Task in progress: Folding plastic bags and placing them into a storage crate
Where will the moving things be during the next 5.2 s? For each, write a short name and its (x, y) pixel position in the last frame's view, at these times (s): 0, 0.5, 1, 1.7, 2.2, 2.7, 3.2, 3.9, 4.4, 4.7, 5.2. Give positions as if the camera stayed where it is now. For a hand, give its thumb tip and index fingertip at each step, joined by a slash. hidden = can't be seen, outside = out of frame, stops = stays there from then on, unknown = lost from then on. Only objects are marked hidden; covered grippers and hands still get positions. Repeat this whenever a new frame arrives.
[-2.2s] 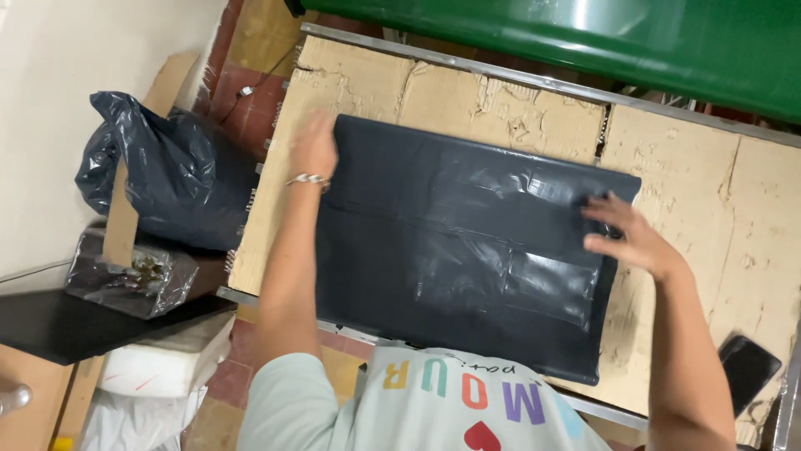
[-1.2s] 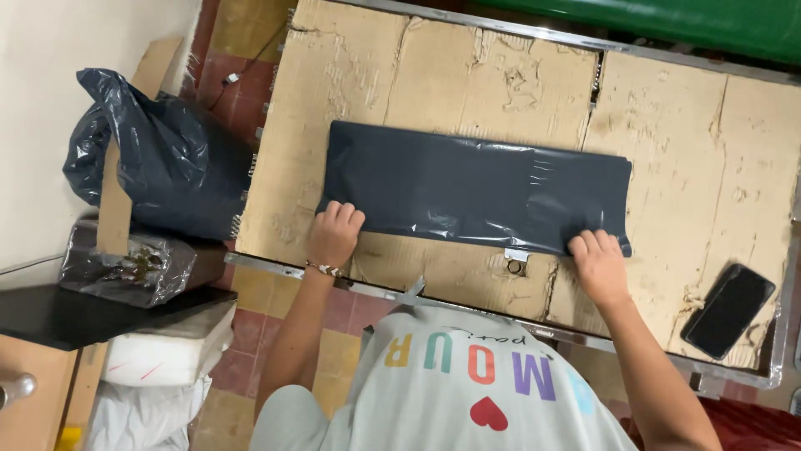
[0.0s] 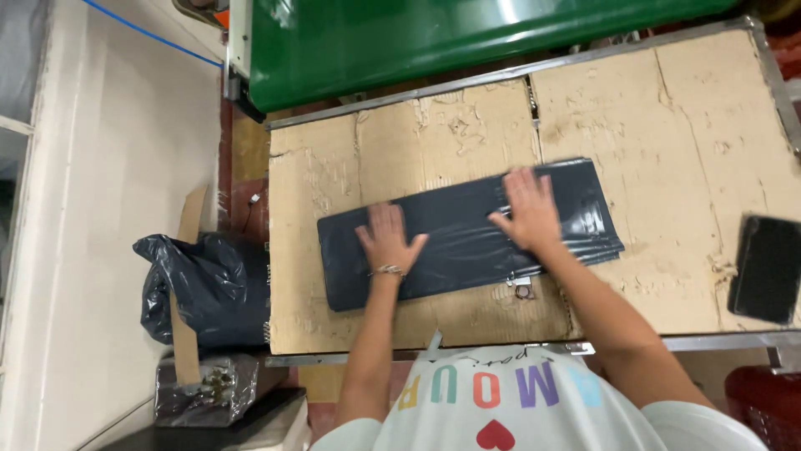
black plastic bag: (466, 234) (474, 248) (509, 232) (512, 236) (772, 390) outside outside outside outside outside hidden
left hand: (424, 239)/(395, 205) (411, 317)/(407, 314) (409, 222)/(428, 240) (472, 210)/(455, 197) (659, 363)/(650, 349) outside outside outside outside outside (449, 362)/(454, 358)
right hand: (487, 216)/(505, 174) (432, 320)/(423, 284) (509, 276)/(504, 281) (520, 318)/(533, 310) (653, 368)/(684, 344) outside outside outside outside outside (553, 298)/(567, 268)

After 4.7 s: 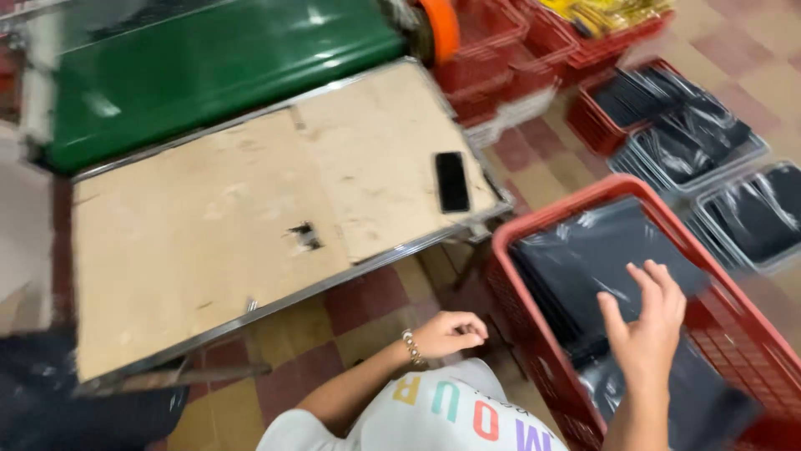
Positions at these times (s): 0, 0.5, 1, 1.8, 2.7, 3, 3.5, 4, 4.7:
left hand: (480, 340)/(484, 337) (267, 312)/(273, 309) (205, 277)/(205, 279) (208, 273)/(203, 283) stops
right hand: (605, 296)/(631, 269) (340, 237)/(345, 215) (332, 234)/(345, 213) (328, 214)/(342, 195) stops

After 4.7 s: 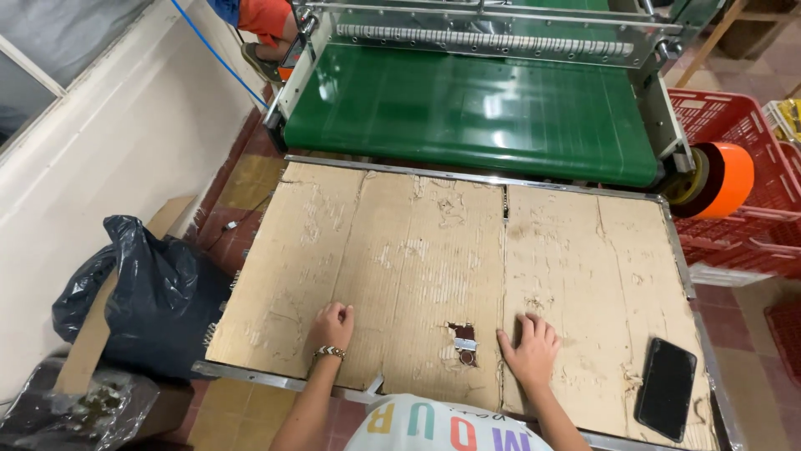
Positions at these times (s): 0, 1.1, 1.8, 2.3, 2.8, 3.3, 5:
black plastic bag: (433, 32) (433, 32) (421, 166) (410, 231) (422, 233) (422, 248) (400, 313)
left hand: (349, 307)/(343, 318) (410, 172)/(419, 176) (386, 210)/(398, 221) (296, 325)/(292, 330) (275, 310)/(275, 314) (275, 310)/(276, 314) (172, 308)/(180, 281)
right hand: (500, 332)/(519, 316) (504, 339)/(525, 322) (514, 253)/(493, 264) (516, 304)/(519, 305) (499, 317)/(513, 310) (501, 329)/(519, 315) unknown

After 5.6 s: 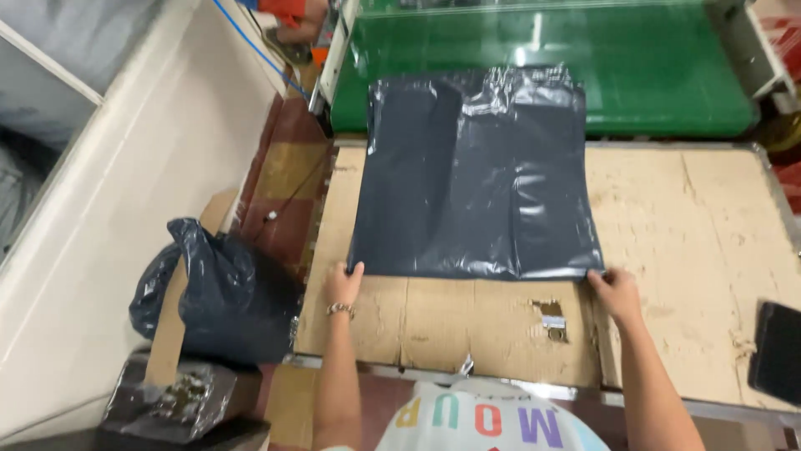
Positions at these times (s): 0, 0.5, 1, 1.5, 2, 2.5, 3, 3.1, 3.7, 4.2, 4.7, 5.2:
black plastic bag: (476, 178) (484, 247) (488, 249) (486, 253) (481, 252) (485, 257) (489, 286) (488, 288) (488, 289) (487, 258) (494, 286) (494, 294)
left hand: (362, 265)/(350, 272) (357, 339)/(350, 351) (431, 313)/(419, 277) (474, 236)/(472, 211) (488, 229)/(491, 203) (453, 212)/(453, 185) (389, 234)/(378, 230) (376, 234)/(369, 219) (434, 227)/(430, 199) (367, 199)/(365, 195) (370, 330)/(376, 331) (455, 330)/(446, 295)
right hand: (590, 273)/(602, 286) (616, 351)/(629, 351) (550, 326)/(566, 295) (503, 260)/(508, 230) (554, 159)/(584, 148) (564, 178)/(565, 167) (585, 239)/(579, 231) (590, 245)/(580, 233) (531, 226)/(537, 197) (593, 202)/(592, 192) (604, 336)/(600, 332) (514, 323)/(519, 292)

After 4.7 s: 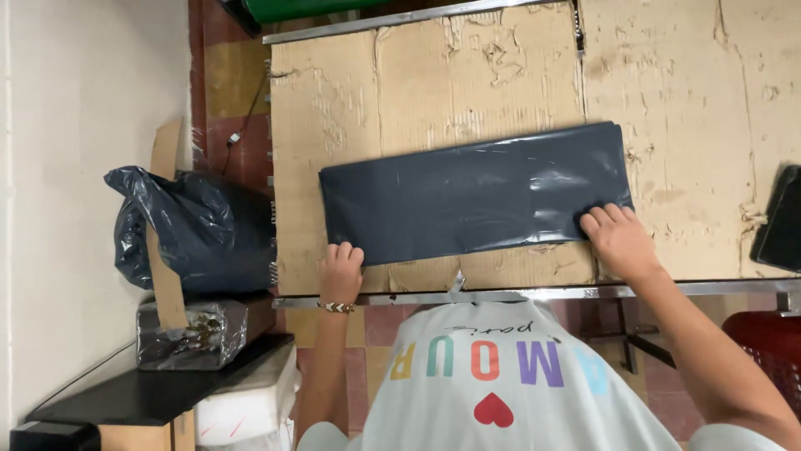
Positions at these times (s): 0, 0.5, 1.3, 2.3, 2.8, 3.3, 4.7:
black plastic bag: (476, 194) (476, 204) (480, 202) (534, 212) (533, 213) (673, 321) outside
left hand: (348, 261)/(354, 263) (437, 247)/(424, 213) (400, 250)/(371, 210) (458, 205)/(448, 208) (491, 180)/(474, 168) (672, 340)/(670, 324) outside
right hand: (597, 230)/(592, 226) (499, 231)/(504, 196) (546, 182)/(579, 148) (522, 272)/(518, 271) (533, 270)/(534, 273) (644, 329)/(660, 313) outside

